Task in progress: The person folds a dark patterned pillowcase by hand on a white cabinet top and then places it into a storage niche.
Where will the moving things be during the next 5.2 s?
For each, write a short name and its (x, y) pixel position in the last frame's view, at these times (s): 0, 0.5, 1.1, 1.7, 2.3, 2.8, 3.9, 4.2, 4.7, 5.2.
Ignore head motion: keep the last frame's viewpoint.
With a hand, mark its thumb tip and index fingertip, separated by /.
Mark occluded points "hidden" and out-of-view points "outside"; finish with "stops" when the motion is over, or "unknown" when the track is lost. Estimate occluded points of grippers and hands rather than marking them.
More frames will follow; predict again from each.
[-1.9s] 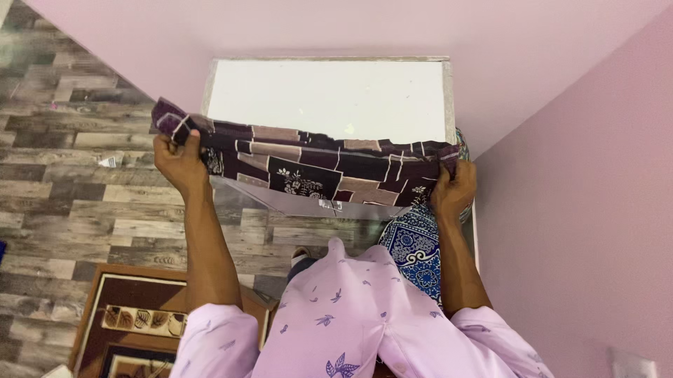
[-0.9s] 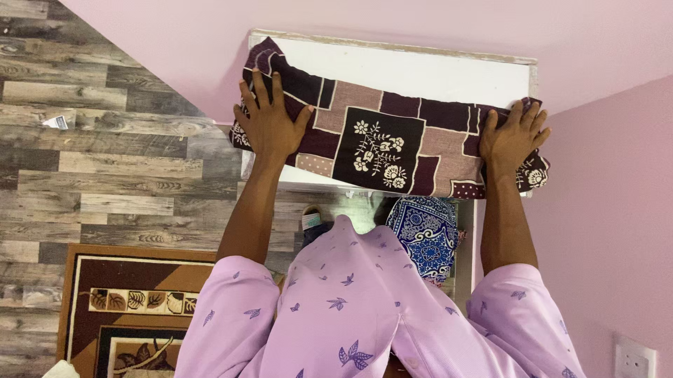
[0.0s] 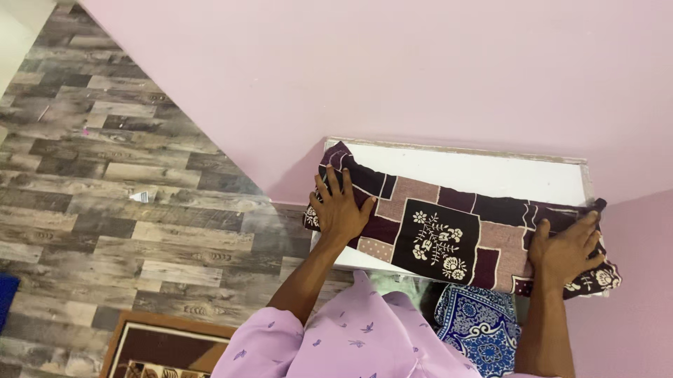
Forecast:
dark purple patterned pillowcase: (444, 231) (447, 233) (445, 232) (449, 242) (461, 256) (461, 255) (463, 252) (462, 247) (463, 242) (467, 254)
left hand: (374, 202)/(344, 173) (380, 199)/(354, 165) (383, 201)/(365, 169) (385, 215)/(362, 185) (393, 247)/(372, 226) (393, 248)/(372, 228) (408, 253)/(365, 220) (423, 274)/(377, 236) stops
right hand: (542, 224)/(590, 215) (545, 225)/(599, 219) (539, 217)/(586, 212) (524, 236)/(555, 217) (522, 246)/(550, 218) (522, 230)/(549, 204) (543, 231)/(585, 212) (539, 231)/(570, 210) (532, 221)/(570, 203) (543, 252)/(571, 231)

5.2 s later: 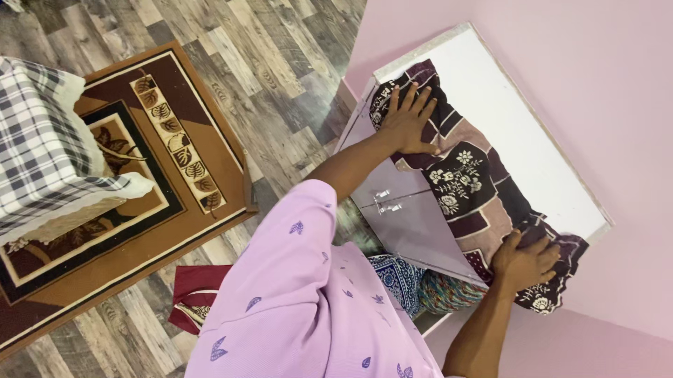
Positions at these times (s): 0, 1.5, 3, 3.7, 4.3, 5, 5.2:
dark purple patterned pillowcase: (469, 178) (474, 159) (477, 135) (459, 151) (460, 117) (450, 111) (451, 107)
left hand: (436, 154)/(432, 99) (481, 103)/(483, 58) (460, 77)/(464, 46) (433, 115)/(429, 71) (464, 80)/(460, 30) (442, 69)/(453, 29) (447, 62)/(459, 22)
right hand: (517, 231)/(550, 240) (520, 196)/(559, 202) (517, 189)/(546, 198) (490, 205)/(521, 207) (462, 154)/(491, 167) (466, 144)/(496, 163) (463, 142)/(494, 160)

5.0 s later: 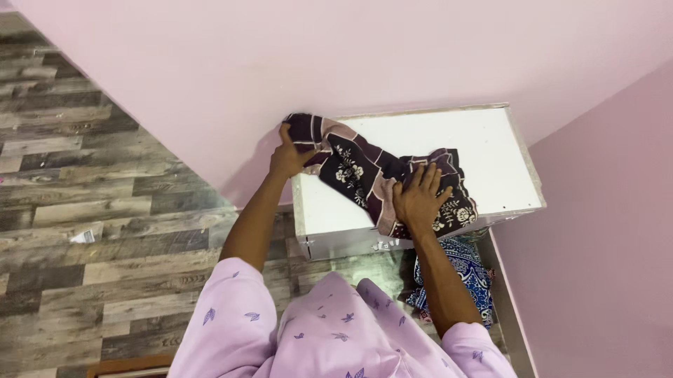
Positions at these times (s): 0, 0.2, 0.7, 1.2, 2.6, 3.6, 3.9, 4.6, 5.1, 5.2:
dark purple patterned pillowcase: (360, 170) (360, 170) (361, 168) (339, 171) (305, 176) (284, 190) (285, 189) (285, 180) (317, 168) (323, 166)
left hand: (316, 153)/(287, 125) (317, 150)/(289, 121) (313, 148)/(274, 123) (312, 149)/(279, 122) (280, 152)/(280, 151) (298, 157)/(300, 162) (299, 157)/(302, 160) (302, 146)/(305, 143) (314, 158)/(326, 123) (320, 160)/(332, 124)
right hand: (401, 178)/(428, 163) (398, 181)/(425, 164) (402, 178)/(434, 169) (355, 201)/(387, 200) (289, 202)/(306, 204) (278, 214)/(292, 231) (277, 217)/(293, 229) (285, 211)/(303, 241) (312, 183)/(345, 205) (318, 184)/(352, 203)

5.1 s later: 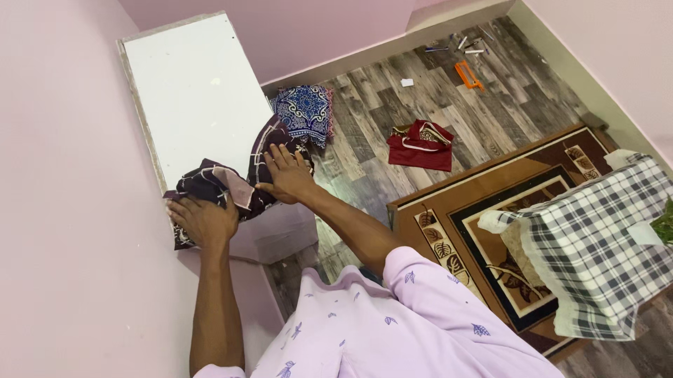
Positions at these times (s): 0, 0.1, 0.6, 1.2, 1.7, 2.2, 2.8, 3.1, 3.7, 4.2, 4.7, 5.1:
dark purple patterned pillowcase: (238, 189) (233, 184) (233, 165) (244, 157) (300, 130) (396, 96) (438, 49) (467, 43) (503, 34) outside outside outside
left hand: (227, 192)/(182, 193) (228, 188)/(180, 189) (226, 166)/(177, 169) (226, 159)/(182, 174) (294, 138)/(267, 128) (381, 97)/(377, 100) (423, 40)/(413, 43) (447, 31)/(436, 33) (491, 10)/(485, 19) outside outside outside
right hand: (255, 186)/(268, 155) (255, 181)/(265, 148) (251, 159)/(257, 126) (288, 158)/(281, 146) (340, 138)/(343, 136) (417, 87)/(419, 87) (468, 46)/(466, 47) (497, 48)/(494, 54) (532, 46)/(528, 52) (582, 5)/(576, 13) outside outside

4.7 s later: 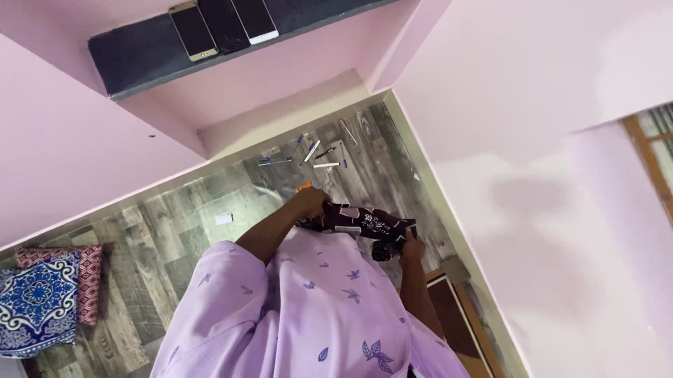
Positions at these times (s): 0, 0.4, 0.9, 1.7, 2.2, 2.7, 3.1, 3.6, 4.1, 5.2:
dark purple patterned pillowcase: (363, 223) (401, 96) outside outside outside outside outside outside outside (250, 2)
left hand: (322, 220)/(328, 205) (351, 77)/(352, 69) (359, 25)/outside outside outside outside outside (299, 2)/outside (269, 9)/outside (256, 16)/(225, 4)
right hand: (410, 224)/(405, 224) (455, 90)/(450, 90) outside outside outside outside outside outside (260, 6)/outside (251, 10)/outside

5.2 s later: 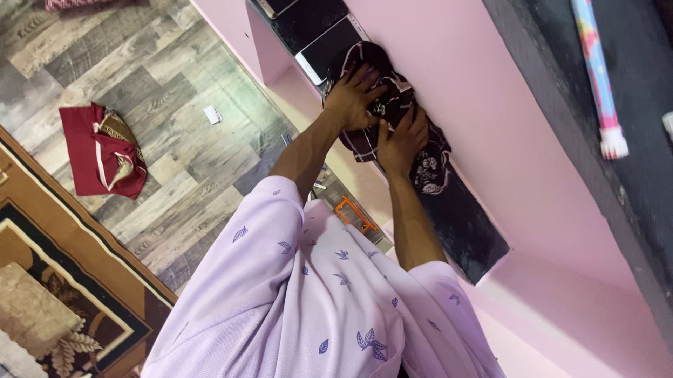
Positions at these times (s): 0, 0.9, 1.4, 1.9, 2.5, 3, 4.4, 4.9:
dark purple patterned pillowcase: (393, 116) (472, 227) (449, 189) (411, 132) (389, 126) (446, 197) (428, 162) (406, 129)
left hand: (381, 125)/(385, 89) (458, 243)/(471, 216) (427, 189)/(440, 161) (388, 133)/(395, 97) (374, 132)/(375, 99) (430, 204)/(434, 176) (407, 165)/(417, 133) (385, 128)/(393, 92)
right hand: (385, 120)/(417, 107) (467, 246)/(499, 248) (440, 194)/(475, 194) (397, 137)/(431, 131) (386, 149)/(412, 131) (437, 220)/(470, 205) (422, 175)/(461, 173) (398, 144)/(438, 141)

